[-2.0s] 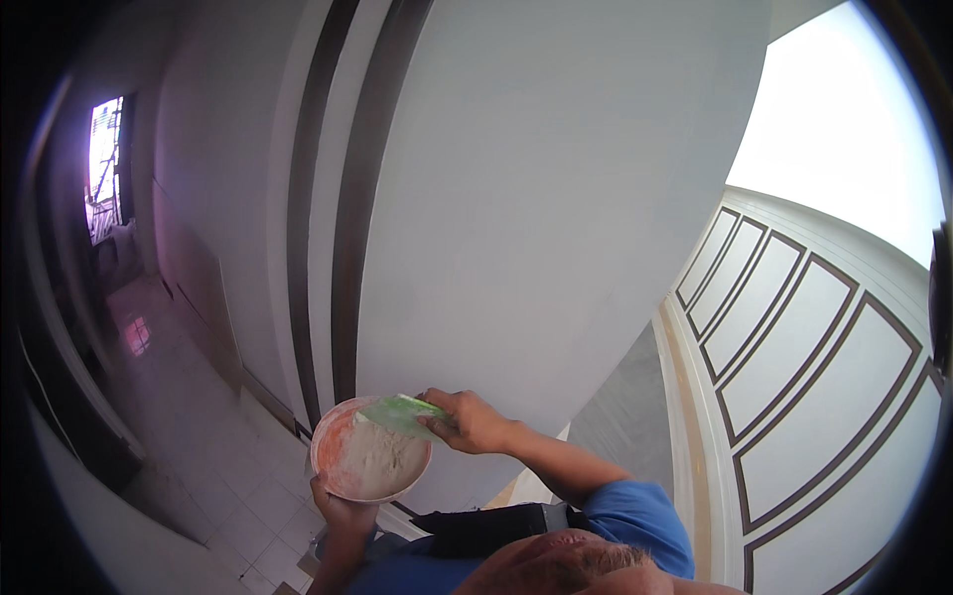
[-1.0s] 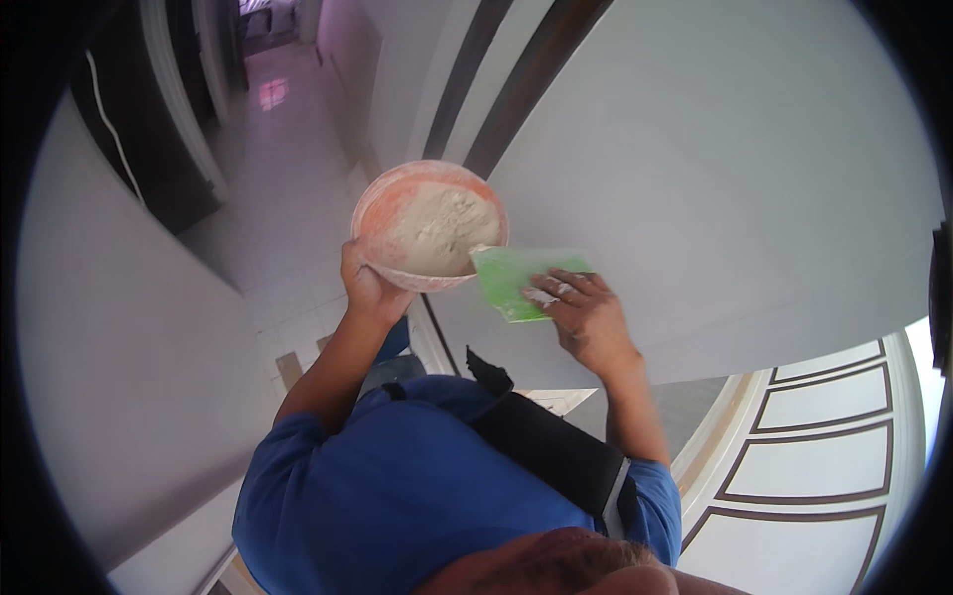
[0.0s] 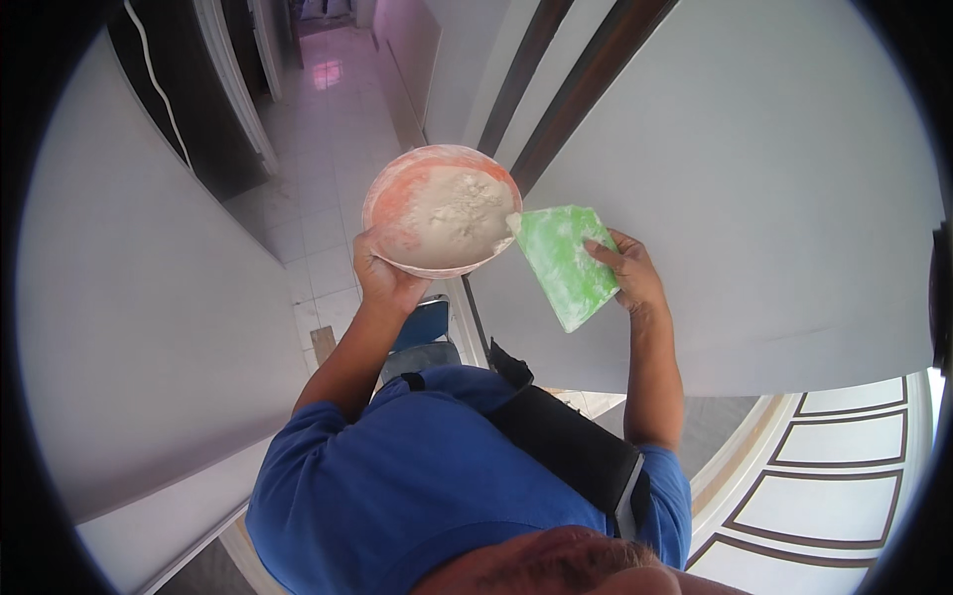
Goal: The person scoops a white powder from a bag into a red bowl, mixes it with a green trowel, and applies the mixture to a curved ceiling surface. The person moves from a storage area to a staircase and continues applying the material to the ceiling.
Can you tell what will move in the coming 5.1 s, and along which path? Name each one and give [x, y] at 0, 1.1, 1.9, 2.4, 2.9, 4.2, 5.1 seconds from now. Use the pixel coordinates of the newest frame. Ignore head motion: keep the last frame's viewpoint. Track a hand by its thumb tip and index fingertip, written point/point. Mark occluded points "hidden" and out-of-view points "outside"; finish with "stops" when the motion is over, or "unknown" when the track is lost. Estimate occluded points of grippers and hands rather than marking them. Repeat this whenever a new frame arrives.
red bowl of plaster: [442, 211] [374, 273] [368, 278] [434, 262] [476, 250] [487, 249] [475, 251]
green plastic scraper: [569, 262] hidden hidden [807, 90] [762, 247] [545, 270] [532, 288]
left hand: [376, 228]/[412, 196] [331, 305]/[345, 275] [324, 313]/[340, 280] [378, 284]/[404, 251] [415, 253]/[453, 228] [431, 234]/[469, 224] [440, 236]/[473, 235]

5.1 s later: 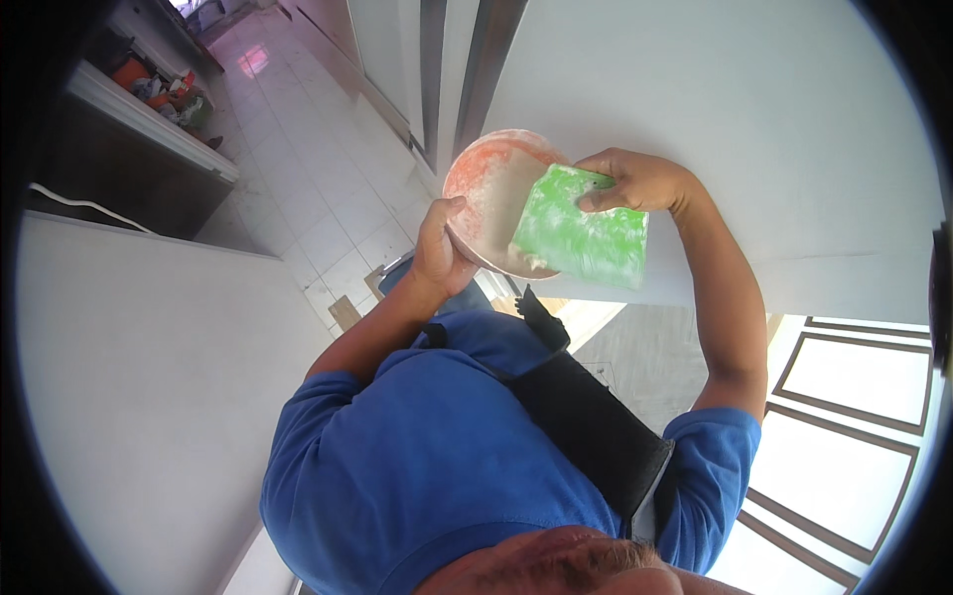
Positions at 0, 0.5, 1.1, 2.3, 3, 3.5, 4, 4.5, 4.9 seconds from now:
red bowl of plaster: [502, 201] [508, 197] [517, 193] [470, 201] [463, 224] stops
green plastic scraper: [581, 228] [587, 216] [573, 223] [565, 215] [654, 208] hidden hidden hidden hidden
right hand: [583, 210]/[559, 190] [597, 205]/[575, 178] [585, 222]/[562, 195] [587, 204]/[580, 174] [705, 270]/[731, 203] unknown

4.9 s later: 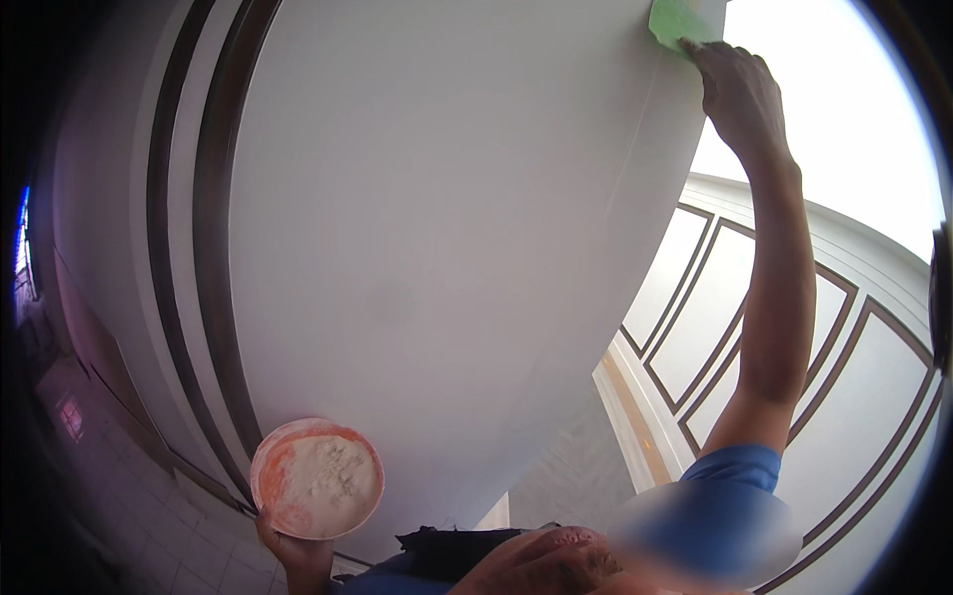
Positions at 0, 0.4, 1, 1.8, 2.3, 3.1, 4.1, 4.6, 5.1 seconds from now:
green plastic scraper: [681, 25] outside outside [670, 53] outside outside [684, 26] [675, 51] [595, 199]
right hand: [713, 67]/[685, 44] [739, 7]/outside outside [710, 66]/[700, 54] outside outside outside [693, 88]/[669, 61] [603, 248]/[588, 215]

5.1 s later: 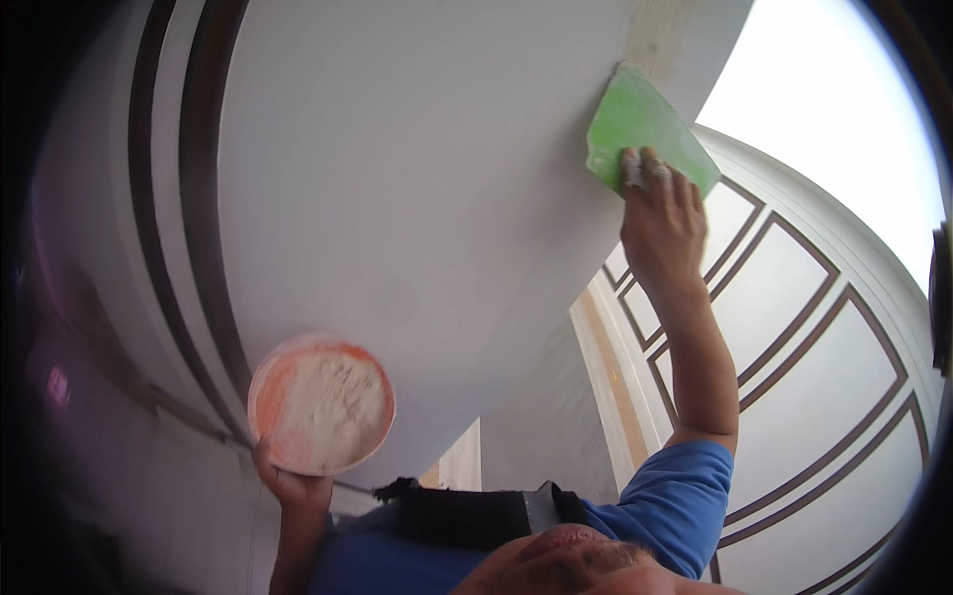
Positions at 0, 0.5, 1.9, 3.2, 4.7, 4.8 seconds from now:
red bowl of plaster: [320, 406] [273, 409] [248, 388] [292, 423] [256, 445] [256, 447]
green plastic scraper: [643, 134] [343, 383] [329, 389] [334, 415] [287, 445] [287, 446]
left hand: [258, 440]/[277, 394] [213, 438]/[229, 401] [209, 405]/[216, 379] [241, 441]/[256, 414] [205, 465]/[217, 442] [204, 466]/[217, 443]
right hand: [640, 186]/[633, 148] [365, 391]/[366, 370] [361, 427]/[338, 409] [379, 428]/[353, 421] [456, 514]/[441, 525] [453, 513]/[444, 521]

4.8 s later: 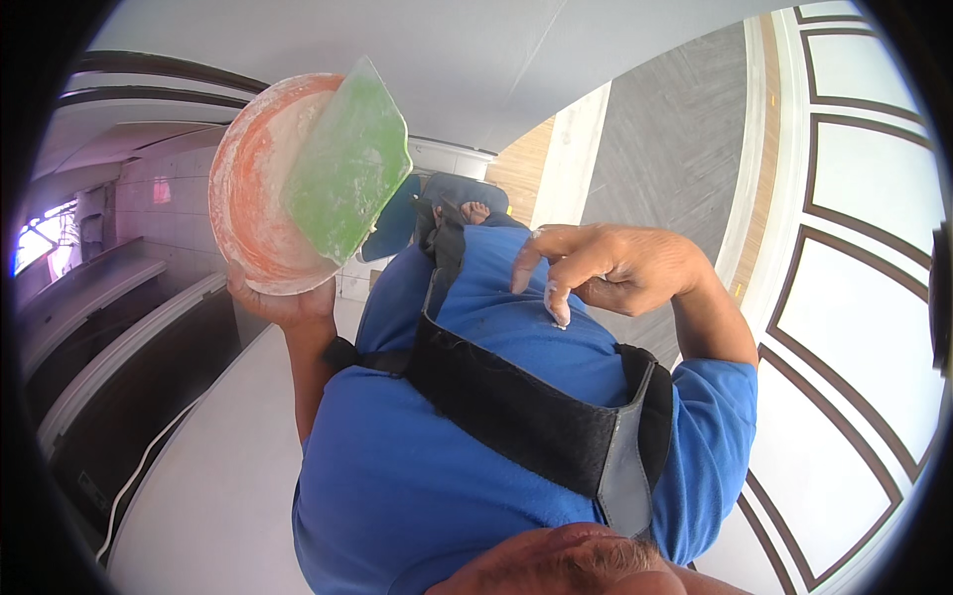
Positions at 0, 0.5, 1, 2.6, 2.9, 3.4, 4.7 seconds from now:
red bowl of plaster: [302, 183] [302, 188] [304, 191] [322, 181] [324, 186] hidden [328, 181]
green plastic scraper: [348, 164] [349, 169] [354, 172] [290, 109] [329, 119] [336, 136] [375, 136]
left hand: [230, 257]/[251, 202] [228, 264]/[249, 208] [233, 268]/[252, 209] [279, 254]/[288, 188] [282, 251]/[294, 190] unknown
right hand: [583, 294]/[564, 316] [581, 319]/[580, 294] [546, 297]/[527, 270] [339, 64]/[298, 77] [363, 81]/[320, 96] [374, 97]/[335, 115] [365, 134]/[339, 140]

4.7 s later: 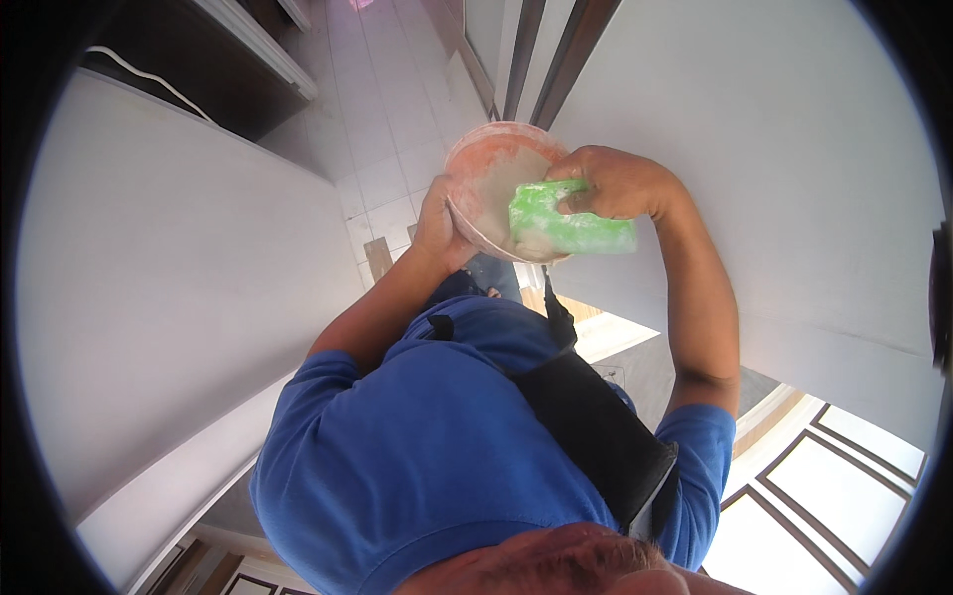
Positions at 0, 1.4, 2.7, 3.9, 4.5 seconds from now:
red bowl of plaster: [511, 192] [518, 220] [524, 235] stops
green plastic scraper: [566, 217] [686, 220] hidden hidden [772, 356]
left hand: [460, 176]/[496, 163] [460, 191]/[513, 181] [476, 193]/[521, 200] [483, 193]/[525, 202] [473, 199]/[517, 202]
right hand: [566, 211]/[549, 191] [734, 269]/[761, 224] unknown

